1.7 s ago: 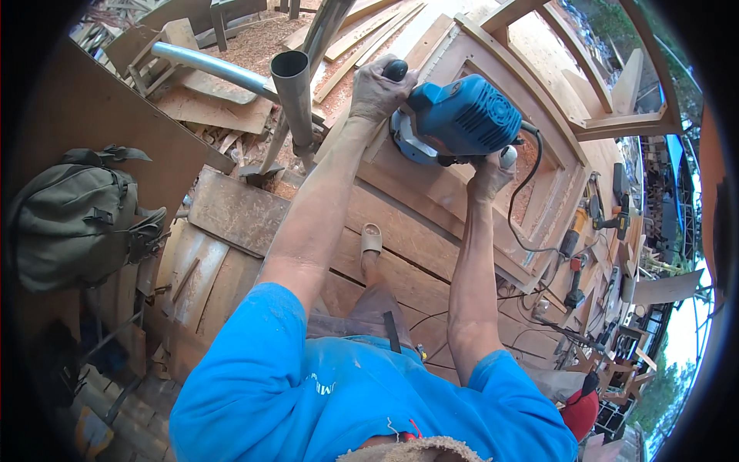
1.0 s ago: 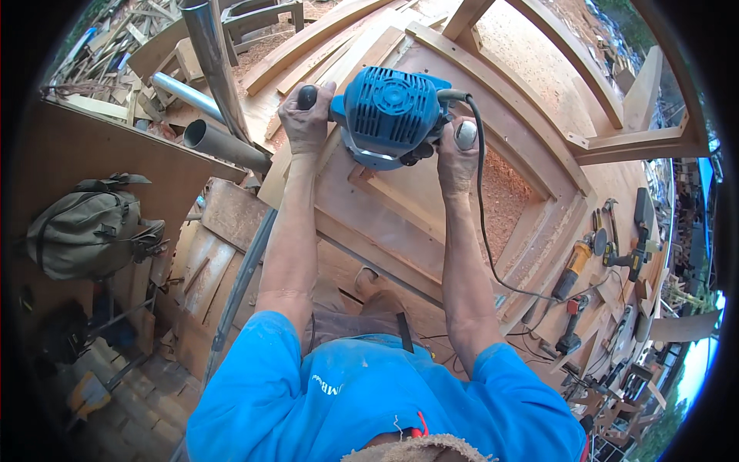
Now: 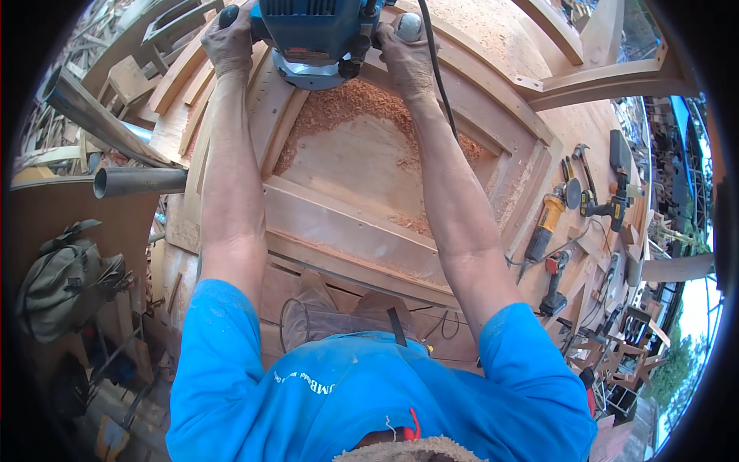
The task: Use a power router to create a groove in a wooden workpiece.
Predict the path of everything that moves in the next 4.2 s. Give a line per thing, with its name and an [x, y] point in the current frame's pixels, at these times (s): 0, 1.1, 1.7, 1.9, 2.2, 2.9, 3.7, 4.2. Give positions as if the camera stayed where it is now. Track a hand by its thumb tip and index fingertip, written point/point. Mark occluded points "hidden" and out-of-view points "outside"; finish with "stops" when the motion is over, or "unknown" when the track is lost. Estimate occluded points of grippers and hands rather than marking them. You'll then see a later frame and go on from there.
blue power router: [314, 32] [379, 50] [451, 78] [471, 96] [507, 121] [510, 120] [530, 141] [537, 149]
left hand: [248, 9]/[246, 11] [305, 17]/[309, 23] [382, 42]/[377, 55] [413, 57]/[403, 72] [462, 89]/[441, 100] [457, 91]/[449, 107] [483, 108]/[474, 119] [495, 110]/[484, 122]
right hand: [379, 27]/[390, 33] [439, 51]/[445, 53] [497, 88]/[498, 88] [517, 102]/[516, 99] [540, 126]/[537, 123] [536, 131]/[536, 127] [556, 150]/[553, 147] [560, 162]/[556, 156]

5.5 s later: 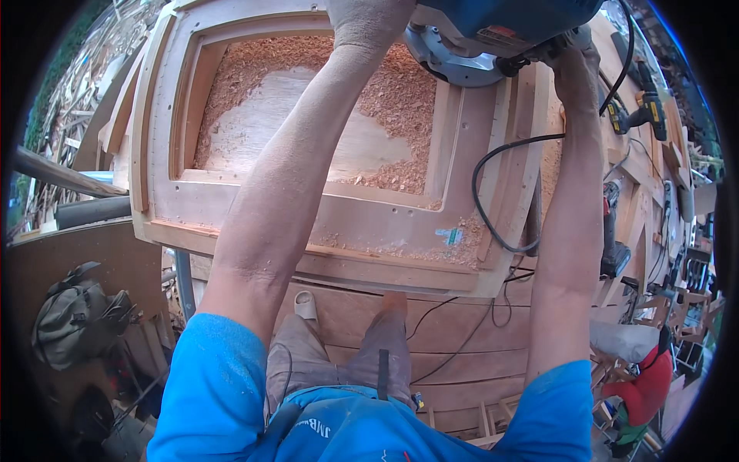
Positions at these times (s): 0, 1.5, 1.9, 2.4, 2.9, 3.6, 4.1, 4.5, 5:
blue power router: [491, 29] [497, 25] [488, 34] [488, 34] [490, 50] [495, 65] [497, 87] [494, 104] [497, 131]
left hand: outside outside outside outside outside/[390, 0] [403, 7]/[388, 19] [403, 27]/[392, 41] [400, 48]/[386, 57] [392, 74]/[382, 74]
right hand: [558, 47]/[551, 23] [553, 44]/[551, 42] [552, 40]/[546, 38] [551, 46]/[544, 45] [551, 62]/[547, 63] [553, 88]/[551, 86] [552, 111]/[553, 105] [549, 127]/[549, 118] [547, 148]/[549, 141]

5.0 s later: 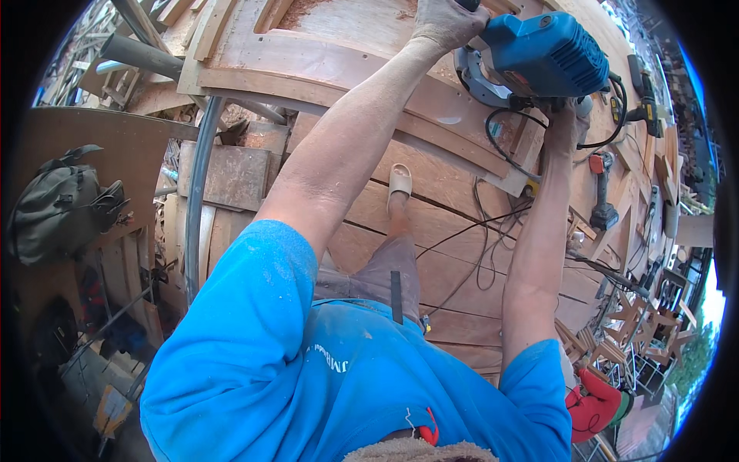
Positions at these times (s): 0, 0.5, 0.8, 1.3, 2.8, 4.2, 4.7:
blue power router: [536, 62] [534, 74] [535, 82] [538, 92] [546, 101] [552, 119] [549, 119]
left hand: [484, 6]/[474, 6] [481, 15]/[471, 14] [480, 23]/[461, 26] [480, 28]/[466, 37] [483, 31]/[471, 33] [488, 69]/[472, 58] [489, 65]/[475, 60]
right hand: [565, 87]/[566, 86] [562, 99]/[565, 97] [556, 109]/[565, 102] [562, 128]/[569, 118] [560, 129]/[572, 112] [561, 134]/[577, 124] [546, 122]/[567, 112]

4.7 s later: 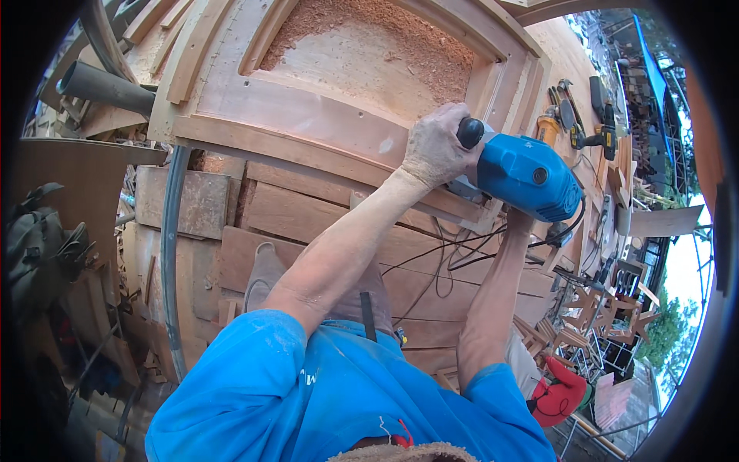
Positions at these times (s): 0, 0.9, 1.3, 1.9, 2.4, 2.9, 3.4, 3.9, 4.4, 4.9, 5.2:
blue power router: [522, 176] [532, 114] [539, 72] [541, 68] [539, 83] [534, 106] [530, 127] [526, 143] [522, 166] [527, 147] [534, 103]
left hand: [480, 133]/[467, 126] [496, 61]/[482, 55] [514, 20]/[506, 18] [509, 16]/[501, 16] [504, 29]/[493, 26] [500, 53]/[488, 50] [515, 79]/[514, 72] [487, 94]/[477, 87] [481, 117]/[470, 110] [489, 98]/[476, 95] [499, 54]/[488, 48]
right hand: [515, 169]/[536, 159] [534, 133]/[543, 123] [532, 105]/[552, 89] [558, 89]/[556, 81] [556, 100]/[555, 91] [558, 123]/[556, 113] [561, 136]/[553, 120] [553, 153]/[547, 142] [519, 174]/[534, 162] [524, 161]/[540, 151] [555, 124]/[554, 116]

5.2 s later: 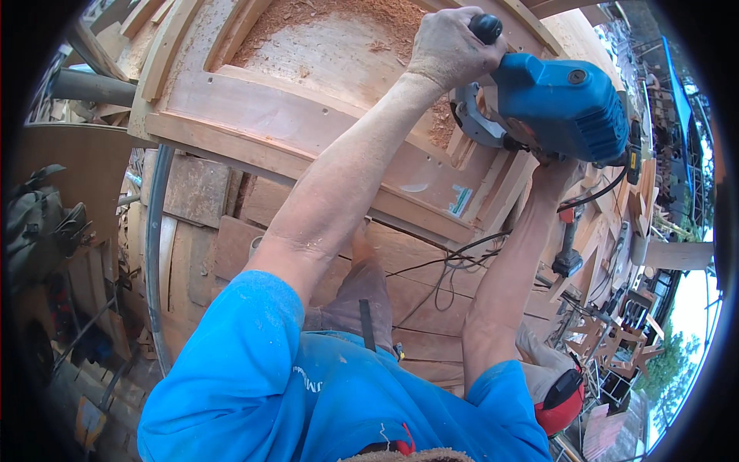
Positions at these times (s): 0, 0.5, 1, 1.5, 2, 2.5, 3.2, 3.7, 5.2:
blue power router: [547, 106] [562, 56] [562, 57] [560, 70] [555, 86] [543, 131] [553, 92] [565, 54] [533, 155]
left hand: [501, 40]/[488, 34] outside outside [517, 4]/[511, 3] [509, 18]/[497, 16] [489, 69]/[476, 63] [507, 27]/[495, 23] outside [481, 91]/[469, 84]
right hand: [572, 135]/[573, 126] [571, 89]/[576, 82] [575, 93]/[573, 82] [580, 99]/[575, 86] [583, 115]/[578, 108] [556, 153]/[562, 141] [579, 122]/[577, 112] [570, 85]/[574, 80] [531, 176]/[547, 164]

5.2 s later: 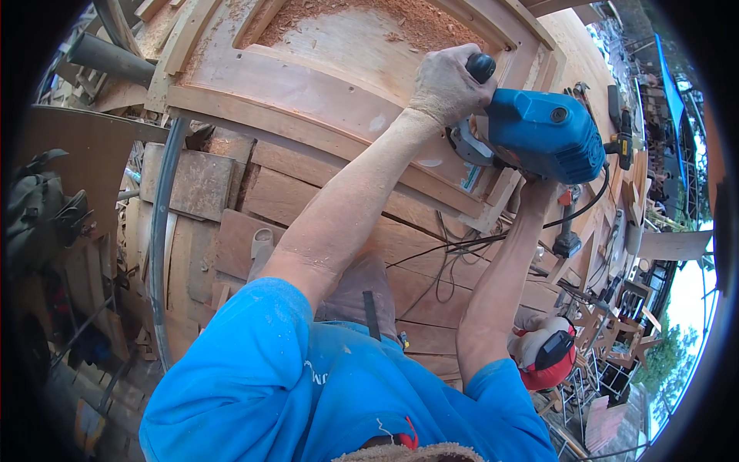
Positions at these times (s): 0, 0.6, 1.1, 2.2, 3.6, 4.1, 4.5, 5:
blue power router: [535, 135] [525, 161] [549, 82] [552, 46] [549, 50] [546, 63] [540, 82] [527, 115]
left hand: [490, 76]/[479, 70] [485, 97]/[470, 94] [514, 25]/[498, 23] outside [516, 2]/[507, 3] [508, 10]/[499, 11] [497, 29]/[489, 33] [485, 67]/[471, 63]
right hand: [532, 156]/[546, 146] [533, 177]/[548, 164] [571, 106]/[569, 98] [558, 76]/[566, 63] [566, 77]/[567, 75] [571, 86]/[566, 89] [566, 104]/[564, 106] [553, 136]/[553, 132]

